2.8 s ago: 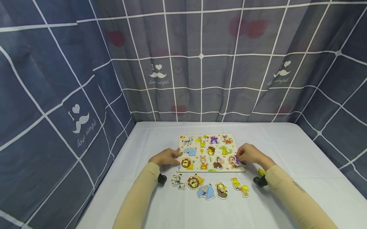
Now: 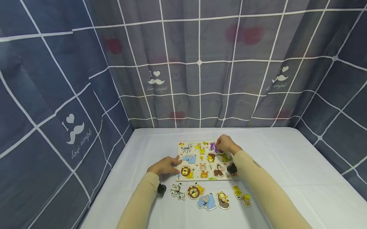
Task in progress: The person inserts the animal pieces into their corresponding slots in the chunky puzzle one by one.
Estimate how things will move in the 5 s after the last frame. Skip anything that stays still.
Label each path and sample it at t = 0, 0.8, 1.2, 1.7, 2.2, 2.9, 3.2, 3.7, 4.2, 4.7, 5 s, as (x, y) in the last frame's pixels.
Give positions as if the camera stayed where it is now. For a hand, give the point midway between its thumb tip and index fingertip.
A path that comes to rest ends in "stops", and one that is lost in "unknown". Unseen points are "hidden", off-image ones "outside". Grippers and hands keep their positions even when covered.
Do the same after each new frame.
right hand: (216, 149) (214, 148) (213, 147) (213, 147) (213, 147) (212, 146) (212, 146) (212, 147) (214, 148) (225, 147) (249, 156)

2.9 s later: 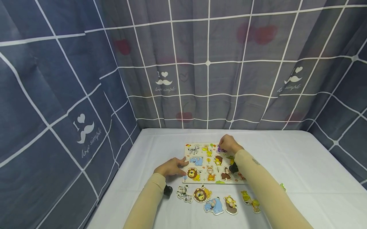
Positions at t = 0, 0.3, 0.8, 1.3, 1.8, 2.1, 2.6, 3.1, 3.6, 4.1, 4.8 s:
right hand: (220, 148) (220, 149) (219, 149) (222, 150) (234, 150) (258, 160) (278, 181) (281, 187) stops

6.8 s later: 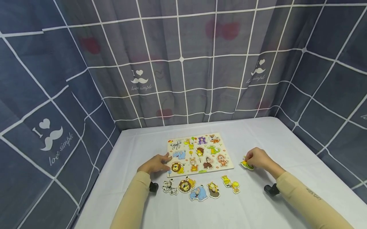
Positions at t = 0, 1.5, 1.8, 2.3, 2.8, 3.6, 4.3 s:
green crocodile puzzle piece: (247, 164) (235, 157) (233, 156) (230, 155) (228, 155) (224, 154) (220, 153)
right hand: (248, 164) (234, 158) (233, 157) (229, 155) (227, 155) (223, 154) (219, 152)

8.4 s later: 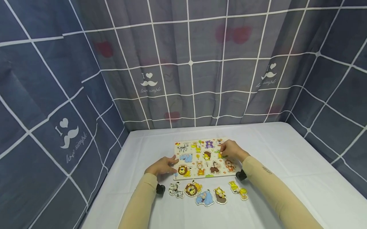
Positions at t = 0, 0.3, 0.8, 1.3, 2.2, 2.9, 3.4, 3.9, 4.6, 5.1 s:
right hand: (222, 156) (223, 157) (224, 158) (223, 160) (227, 165) (231, 173) (235, 179) (236, 187) (238, 192) (237, 193)

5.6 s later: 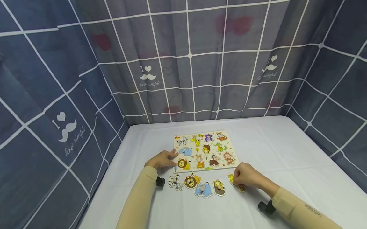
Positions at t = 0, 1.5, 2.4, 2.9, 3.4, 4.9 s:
yellow giraffe puzzle piece: (236, 183) (233, 180) (227, 174) (224, 170) (221, 167) (211, 157)
right hand: (235, 187) (235, 183) (229, 175) (226, 171) (224, 168) (214, 157)

